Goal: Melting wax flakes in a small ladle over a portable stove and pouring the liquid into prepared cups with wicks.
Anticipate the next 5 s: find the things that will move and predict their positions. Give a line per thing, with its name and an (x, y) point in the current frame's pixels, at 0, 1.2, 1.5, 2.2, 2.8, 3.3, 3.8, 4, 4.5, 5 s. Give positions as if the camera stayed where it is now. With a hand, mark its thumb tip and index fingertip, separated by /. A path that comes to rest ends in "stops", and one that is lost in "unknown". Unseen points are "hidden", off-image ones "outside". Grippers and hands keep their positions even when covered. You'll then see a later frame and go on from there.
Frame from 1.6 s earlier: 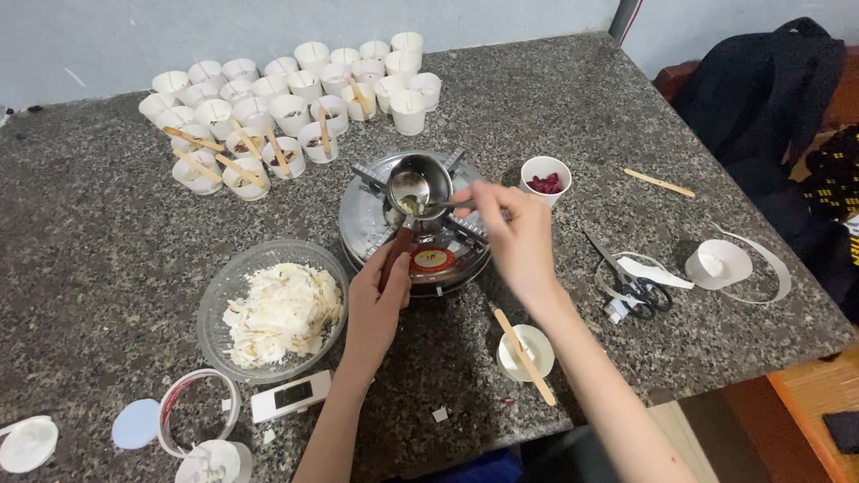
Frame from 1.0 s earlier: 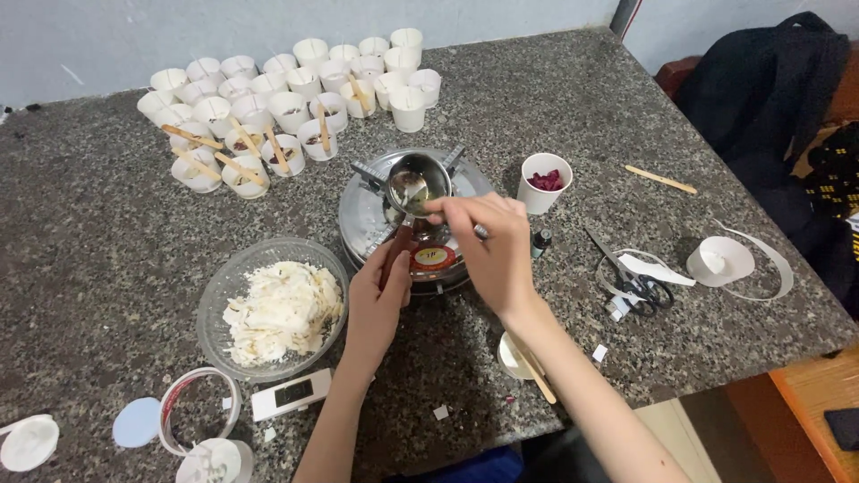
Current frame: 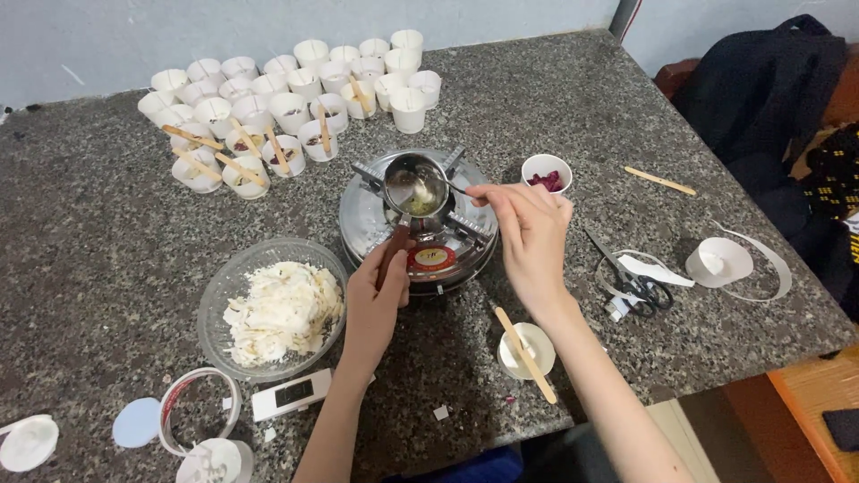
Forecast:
small metal spoon: (447, 185) (441, 183) (431, 200) (444, 195) (445, 196) (442, 180) (439, 204) (440, 192) (440, 185) (438, 194)
right hand: (495, 190)/(469, 194) (480, 179)/(465, 186) (458, 198)/(454, 204) (485, 168)/(458, 183) (478, 170)/(459, 189) (471, 172)/(457, 180) (471, 178)/(456, 198) (469, 179)/(460, 196) (472, 176)/(457, 187) (467, 180)/(459, 197)

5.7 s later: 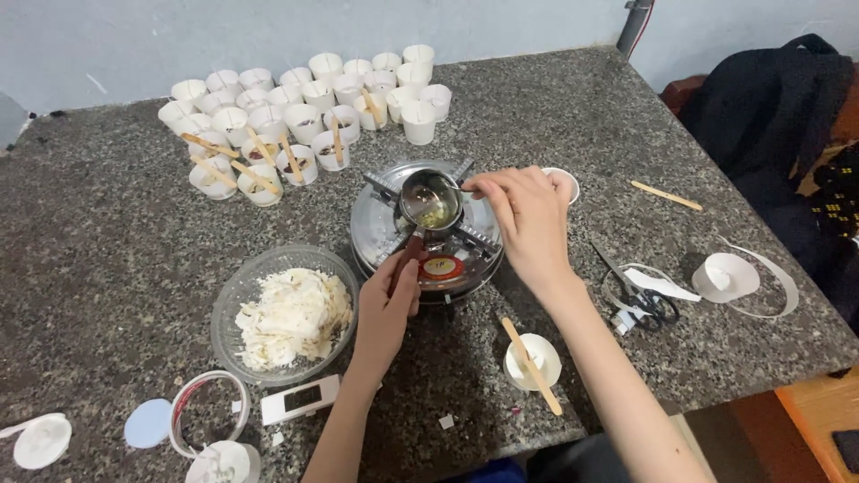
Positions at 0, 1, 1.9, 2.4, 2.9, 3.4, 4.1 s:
small metal spoon: (450, 189) (444, 198) (450, 193) (454, 208) (458, 201) (461, 188) (459, 207)
right hand: (483, 183)/(469, 192) (461, 189)/(463, 202) (476, 189)/(467, 197) (490, 181)/(463, 199) (493, 177)/(474, 194) (498, 176)/(471, 185) (494, 184)/(474, 202)

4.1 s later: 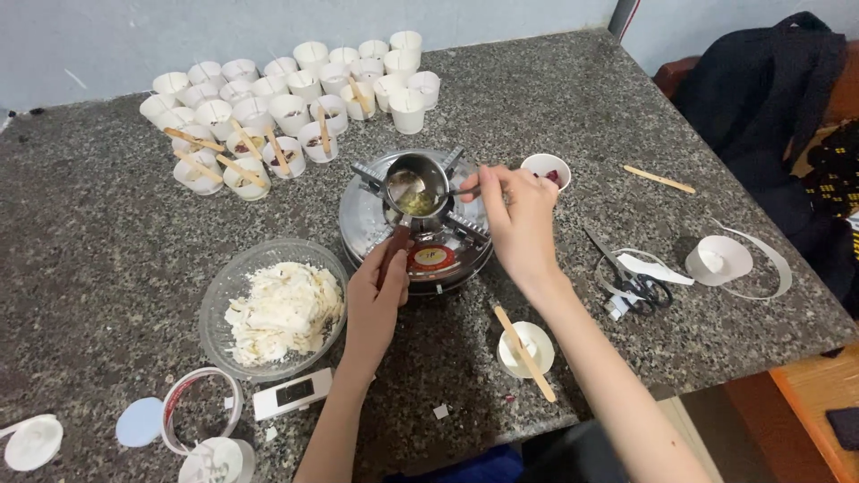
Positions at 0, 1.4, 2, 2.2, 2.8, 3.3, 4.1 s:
small metal spoon: (447, 193) (456, 188) (448, 170) (453, 187) (444, 171) (449, 190) (439, 189)
right hand: (482, 169)/(462, 188) (482, 157)/(459, 180) (474, 161)/(459, 166) (475, 161)/(460, 182) (471, 163)/(452, 169) (477, 161)/(457, 180) (472, 160)/(452, 181)

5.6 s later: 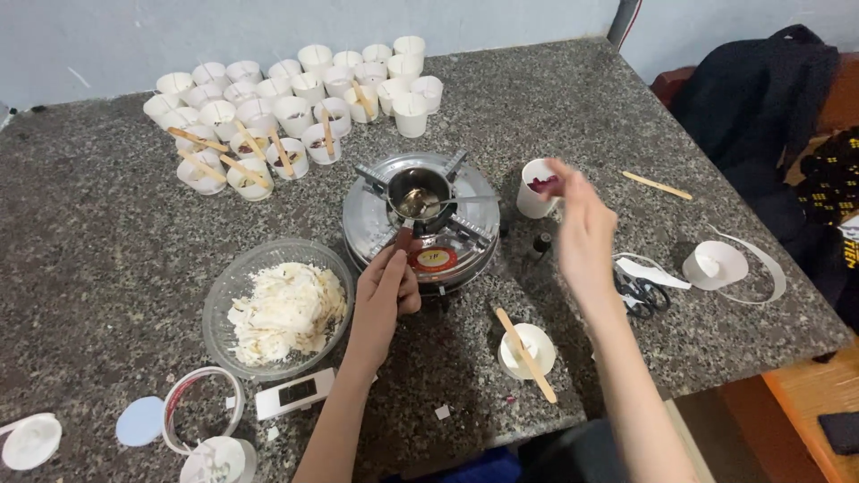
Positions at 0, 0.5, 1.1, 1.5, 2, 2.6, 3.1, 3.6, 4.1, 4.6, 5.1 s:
small metal spoon: (452, 201) (452, 201) (452, 201) (452, 201) (452, 201) (452, 201) (452, 201) (452, 201) (452, 201) (450, 202) (426, 175)
small dark glass bottle: (542, 243) (542, 244) (517, 122) (429, 162) (434, 151) (436, 153) (427, 176) (451, 142) (546, 242) (522, 218) hidden
right hand: (578, 182)/(547, 169) (529, 262)/(544, 235) (533, 120)/(521, 111) (410, 174)/(426, 154) (411, 164)/(423, 147) (415, 167)/(424, 147) (413, 185)/(422, 170) (456, 148)/(460, 140) (535, 254)/(549, 236) (479, 214)/(482, 192) (479, 148)/(463, 166)

